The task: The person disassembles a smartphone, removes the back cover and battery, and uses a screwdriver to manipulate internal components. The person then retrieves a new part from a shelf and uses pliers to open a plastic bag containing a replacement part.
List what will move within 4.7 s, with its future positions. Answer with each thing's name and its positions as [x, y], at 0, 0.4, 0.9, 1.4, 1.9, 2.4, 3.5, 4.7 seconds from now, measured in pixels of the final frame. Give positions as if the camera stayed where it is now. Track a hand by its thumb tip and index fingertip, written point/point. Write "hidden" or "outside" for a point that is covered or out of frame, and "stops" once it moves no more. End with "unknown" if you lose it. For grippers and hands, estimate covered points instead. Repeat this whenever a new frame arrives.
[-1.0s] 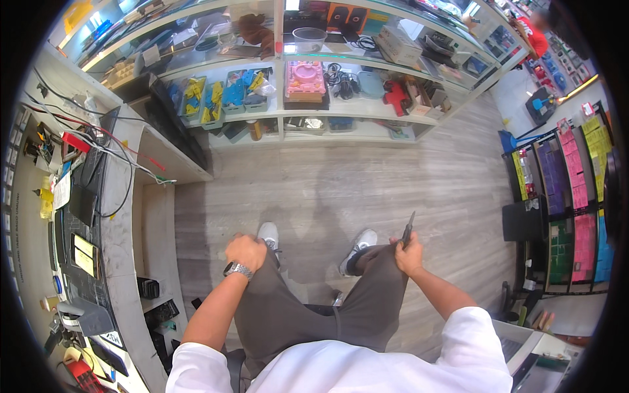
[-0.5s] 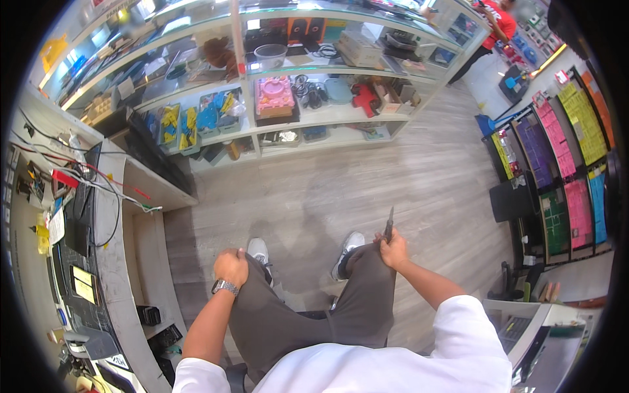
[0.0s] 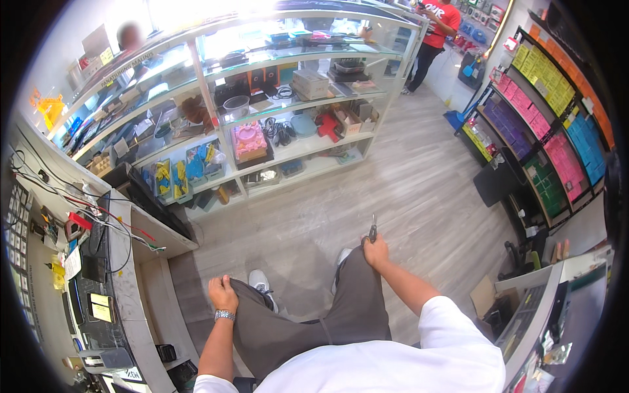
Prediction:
black-handled pliers: [374, 231] [378, 224] [376, 141] [361, 98] [351, 162] [257, 356] outside outside
dark phone part in clear plastic bag: [338, 86] [338, 86] [338, 86] [343, 88] [316, 134] [194, 366] outside hidden
left hand: [226, 276]/[224, 282] [239, 280]/[227, 279] [231, 277]/[218, 279] [225, 275]/[215, 280] [238, 262]/[230, 257] [214, 353]/[191, 350] outside unknown
right hand: [363, 237]/[374, 241] [367, 226]/[373, 236] [365, 138]/[364, 148] [350, 96]/[351, 100] [336, 161]/[341, 161] [250, 368]/[244, 362] outside outside

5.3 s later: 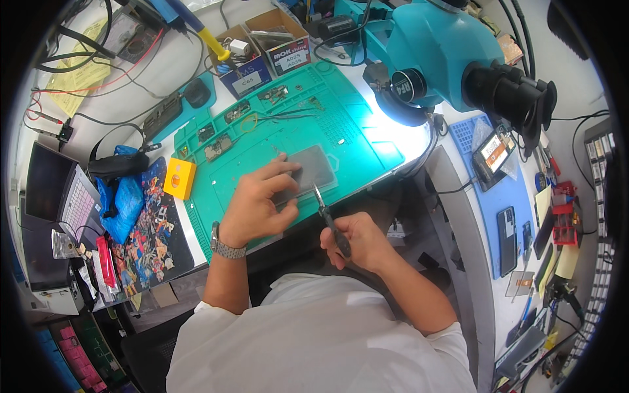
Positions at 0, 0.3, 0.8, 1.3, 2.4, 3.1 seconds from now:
black-handled pliers: [332, 224] [328, 223] [326, 221] [339, 211] [302, 208] [309, 212]
dark phone part in clear plastic bag: [302, 174] [298, 173] [294, 177] [282, 173] [281, 165] [279, 163]
left hand: [292, 202]/[293, 192] [289, 201]/[291, 192] [273, 198]/[282, 197] [258, 192]/[266, 181] [269, 178]/[262, 164] [266, 175]/[261, 162]
right hand: [316, 235]/[321, 244] [315, 236]/[322, 248] [312, 231]/[336, 246] [327, 233]/[355, 234] [291, 219]/[319, 231] [300, 220]/[323, 233]

